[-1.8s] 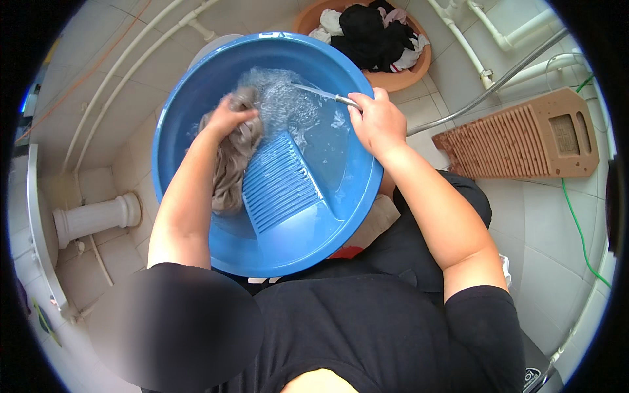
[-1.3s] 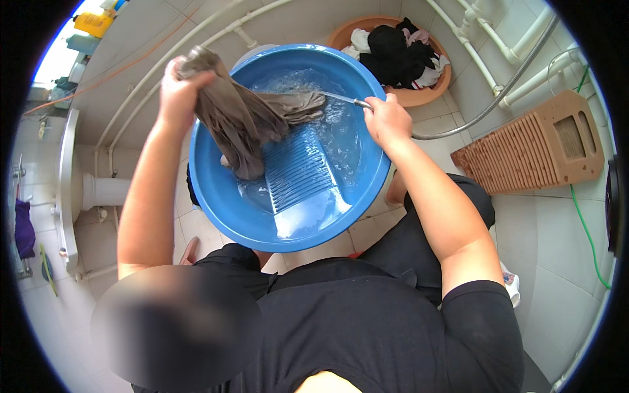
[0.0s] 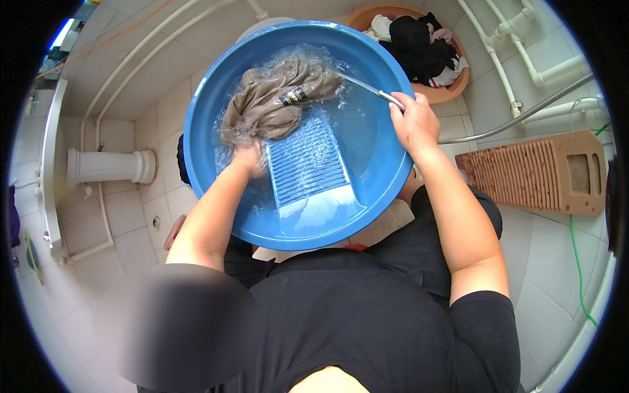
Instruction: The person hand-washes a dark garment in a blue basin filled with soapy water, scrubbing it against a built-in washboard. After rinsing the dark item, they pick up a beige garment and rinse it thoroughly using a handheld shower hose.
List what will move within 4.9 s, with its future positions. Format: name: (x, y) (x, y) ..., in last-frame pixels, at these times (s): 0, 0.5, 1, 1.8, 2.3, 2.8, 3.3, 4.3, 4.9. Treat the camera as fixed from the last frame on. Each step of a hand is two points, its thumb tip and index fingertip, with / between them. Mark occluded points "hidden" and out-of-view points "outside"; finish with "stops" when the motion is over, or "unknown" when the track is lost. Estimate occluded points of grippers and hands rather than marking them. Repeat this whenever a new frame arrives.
beige garment: (270, 101) (277, 118) (266, 112) (256, 158) (259, 128) (250, 115) (247, 120) (203, 21) (267, 100)
left hand: (263, 159)/(258, 141) (287, 107)/(287, 91) (274, 113)/(252, 107) (250, 179)/(242, 160) (260, 147)/(253, 129) (259, 134)/(248, 128) (261, 190)/(261, 154) unknown

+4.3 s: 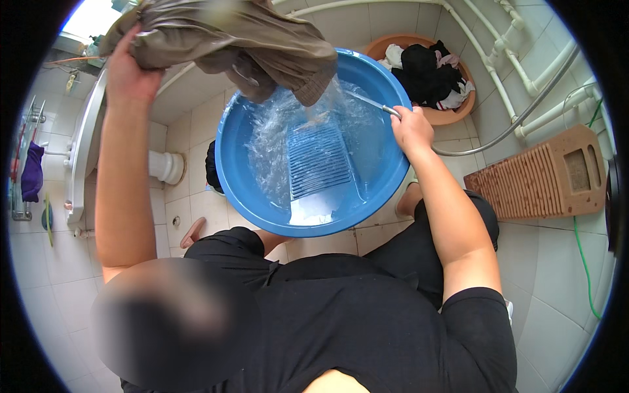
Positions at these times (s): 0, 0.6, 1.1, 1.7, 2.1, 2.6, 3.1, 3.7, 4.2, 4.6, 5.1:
beige garment: (241, 41) (289, 115) (297, 111) (295, 120) (295, 111) (293, 134) (303, 170) (286, 154) (293, 167) (295, 150) (295, 131)
left hand: (139, 26)/(151, 20) (261, 138)/(242, 109) (291, 143)/(282, 125) (306, 91)/(291, 71) (318, 120)/(307, 110) (296, 120)/(292, 113) (309, 153)/(301, 130) (320, 144)/(311, 139) (330, 184)/(336, 165) (299, 109)/(296, 109) (307, 138)/(307, 116)

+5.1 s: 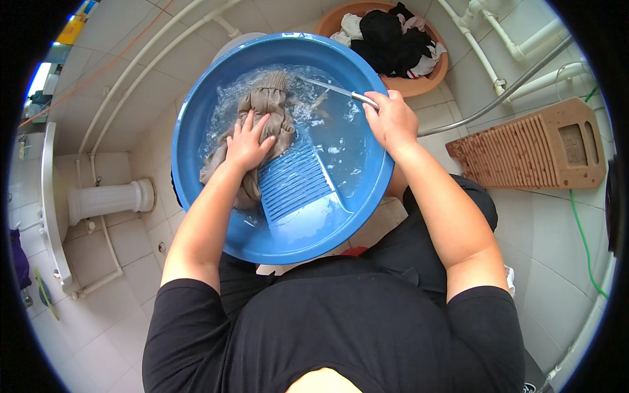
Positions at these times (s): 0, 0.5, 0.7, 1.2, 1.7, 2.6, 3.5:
beige garment: (258, 136) (243, 115) (238, 118) (252, 150) (240, 176) (272, 161) (205, 111)
left hand: (272, 140)/(267, 116) (258, 120)/(241, 102) (254, 119)/(239, 104) (273, 182)/(268, 174) (307, 190)/(280, 151) (298, 181)/(279, 143) (111, 54)/(115, 49)

